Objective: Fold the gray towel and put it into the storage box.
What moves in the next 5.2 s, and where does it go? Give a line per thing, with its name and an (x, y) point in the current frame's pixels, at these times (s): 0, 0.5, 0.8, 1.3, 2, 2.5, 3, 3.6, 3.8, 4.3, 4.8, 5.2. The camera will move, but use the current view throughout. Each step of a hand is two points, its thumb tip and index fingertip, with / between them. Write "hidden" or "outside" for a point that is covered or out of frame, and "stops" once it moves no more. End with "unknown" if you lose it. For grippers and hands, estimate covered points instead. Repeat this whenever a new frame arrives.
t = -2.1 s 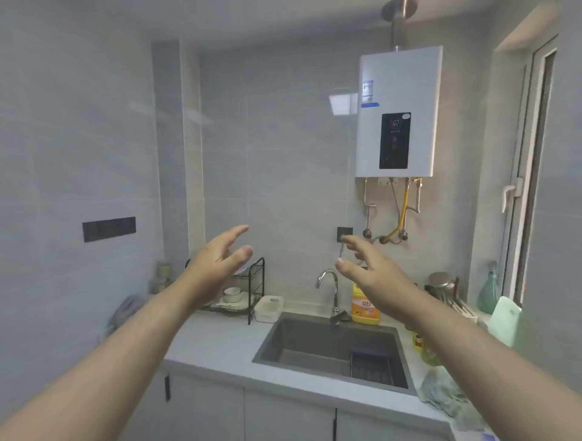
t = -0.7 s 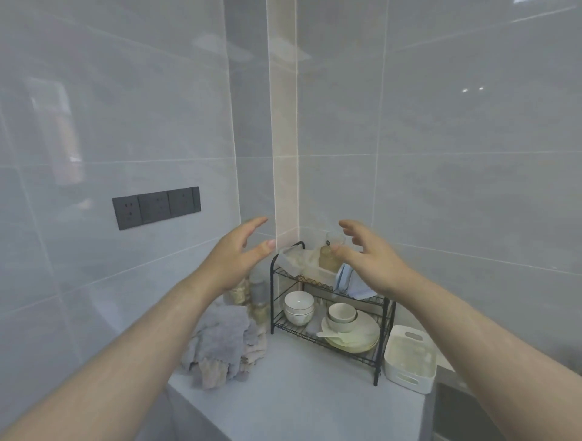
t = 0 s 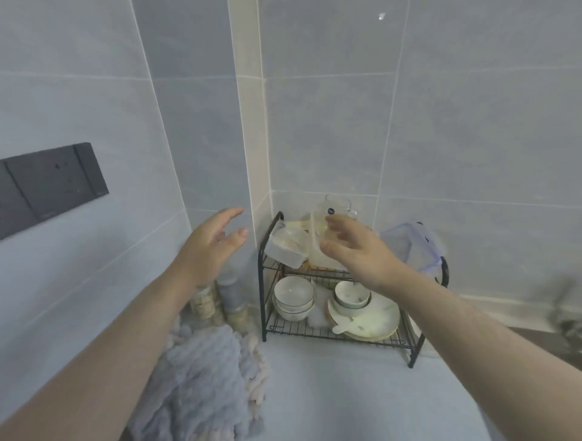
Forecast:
gray towel: (200, 382) (200, 382) (200, 382) (198, 402) (235, 377) (351, 418) outside outside outside outside (356, 435) outside
left hand: (249, 227)/(247, 205) (214, 315)/(212, 301) (197, 339)/(200, 333) (193, 408)/(188, 388) (209, 360)/(204, 367) (334, 401)/(327, 410) outside (310, 400)/(310, 394) (316, 402)/(314, 393) (313, 375)/(311, 360) (313, 375)/(318, 369) (308, 377)/(311, 373)
right hand: (316, 238)/(322, 214) (262, 321)/(260, 306) (234, 349)/(234, 333) (211, 389)/(211, 380) (260, 343)/(259, 349) (387, 397)/(393, 408) outside outside/(382, 411) outside/(382, 410) outside/(386, 411) (413, 395)/(408, 394) (432, 407)/(424, 411)

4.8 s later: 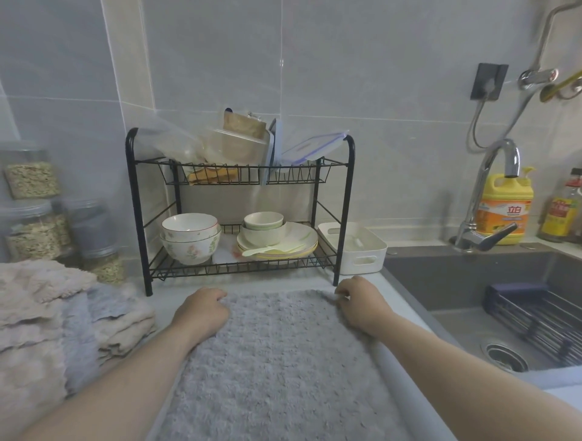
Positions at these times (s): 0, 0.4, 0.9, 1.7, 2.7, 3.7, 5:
gray towel: (284, 368) (284, 370) (283, 401) (285, 425) (292, 397) (265, 394) (255, 396)
left hand: (221, 310)/(228, 305) (212, 300)/(214, 293) (176, 362)/(178, 361) outside (231, 410)/(226, 362) (207, 399)/(230, 371) (231, 386)/(202, 319)
right hand: (342, 297)/(337, 299) (363, 285)/(355, 286) (383, 343)/(387, 350) outside (337, 316)/(336, 308) (275, 338)/(262, 319) (287, 389)/(279, 366)

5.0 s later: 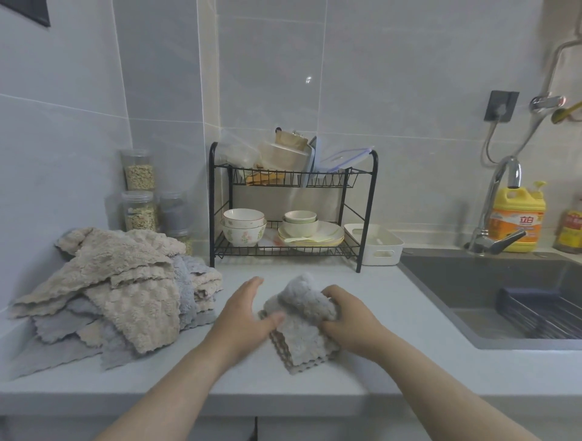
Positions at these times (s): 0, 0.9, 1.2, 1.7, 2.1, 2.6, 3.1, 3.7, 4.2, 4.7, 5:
gray towel: (302, 323) (307, 308) (311, 316) (312, 317) (313, 287) (303, 248) (341, 182) outside hidden hidden hidden
left hand: (288, 312)/(266, 272) (285, 309)/(288, 292) (277, 314)/(288, 298) (298, 327)/(294, 310) (290, 279)/(282, 274) (284, 245)/(287, 234) (307, 152)/(300, 143) outside unknown
right hand: (324, 322)/(318, 307) (331, 317)/(327, 290) (339, 319)/(331, 305) (334, 319)/(331, 305) (333, 284)/(339, 275) (322, 235)/(324, 228) (366, 152)/(373, 145) outside unknown

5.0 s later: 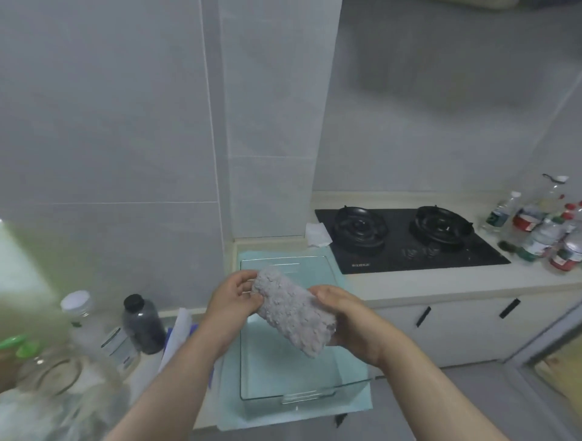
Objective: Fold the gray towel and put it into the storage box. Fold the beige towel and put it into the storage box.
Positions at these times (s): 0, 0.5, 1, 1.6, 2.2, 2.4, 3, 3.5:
gray towel: (293, 311) (290, 299) (268, 311) (254, 318) stops
left hand: (259, 298)/(263, 276) (285, 274)/(297, 281) (257, 273)/(277, 280) (213, 297)/(234, 301) (216, 291)/(237, 294) (230, 282)/(236, 288) (170, 290)/(182, 281) outside/(204, 440)
right hand: (308, 300)/(301, 303) (285, 290)/(289, 294) (279, 291)/(271, 300) (266, 281)/(250, 293) (256, 272)/(256, 295) (263, 289)/(268, 280) (252, 259)/(243, 253) (298, 334)/(271, 316)

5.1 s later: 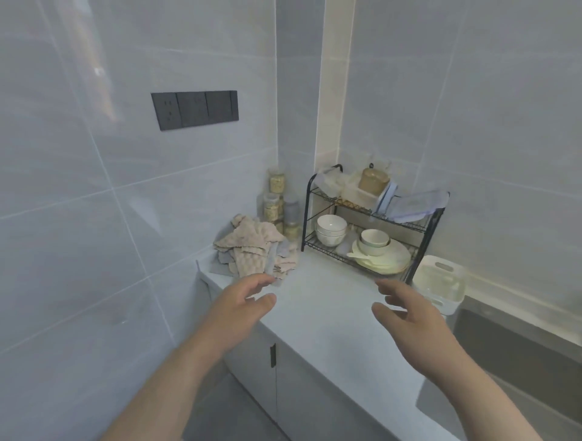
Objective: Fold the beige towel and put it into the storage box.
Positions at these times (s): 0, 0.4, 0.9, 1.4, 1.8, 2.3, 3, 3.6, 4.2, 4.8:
beige towel: (249, 235) (249, 235) (249, 235) (253, 234) (257, 226) (277, 229) (322, 303) (322, 308) stops
left hand: (275, 293)/(280, 276) (254, 226)/(257, 217) (240, 233)/(244, 229) (241, 247)/(240, 237) (230, 229)/(236, 224) (253, 206)/(252, 207) (316, 264)/(315, 262) (308, 304)/(318, 288) (303, 296)/(312, 291) (303, 306)/(314, 290)
right hand: (374, 302)/(373, 277) (329, 236)/(327, 222) (263, 227)/(266, 224) (261, 236)/(257, 231) (268, 218)/(263, 218) (313, 220)/(310, 220) (368, 297)/(369, 299) (354, 317)/(359, 327) (338, 334)/(346, 337) (334, 333)/(347, 319)

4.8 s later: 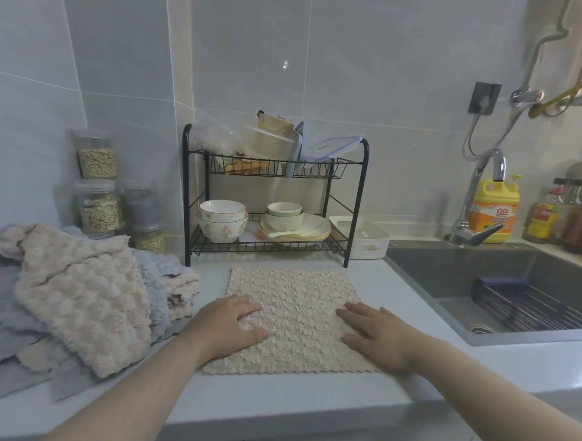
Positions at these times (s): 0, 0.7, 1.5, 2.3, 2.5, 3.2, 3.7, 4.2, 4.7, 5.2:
beige towel: (293, 320) (293, 331) (306, 335) (308, 345) (305, 346) (306, 339) (316, 333) (288, 342) (295, 334) (288, 326)
left hand: (270, 330)/(262, 299) (240, 269)/(242, 276) (232, 329)/(233, 326) (223, 372)/(224, 374) (230, 330)/(219, 338) (248, 335)/(242, 308) (269, 338)/(255, 311) (270, 340)/(257, 337) (254, 352)/(276, 305) (272, 337)/(265, 348)
right hand: (343, 335)/(337, 307) (338, 271)/(336, 272) (391, 318)/(379, 316) (399, 372)/(405, 368) (391, 332)/(390, 329) (372, 321)/(383, 326) (357, 274)/(356, 267) (268, 302)/(277, 302) (320, 303)/(307, 289) (312, 342)/(318, 317)

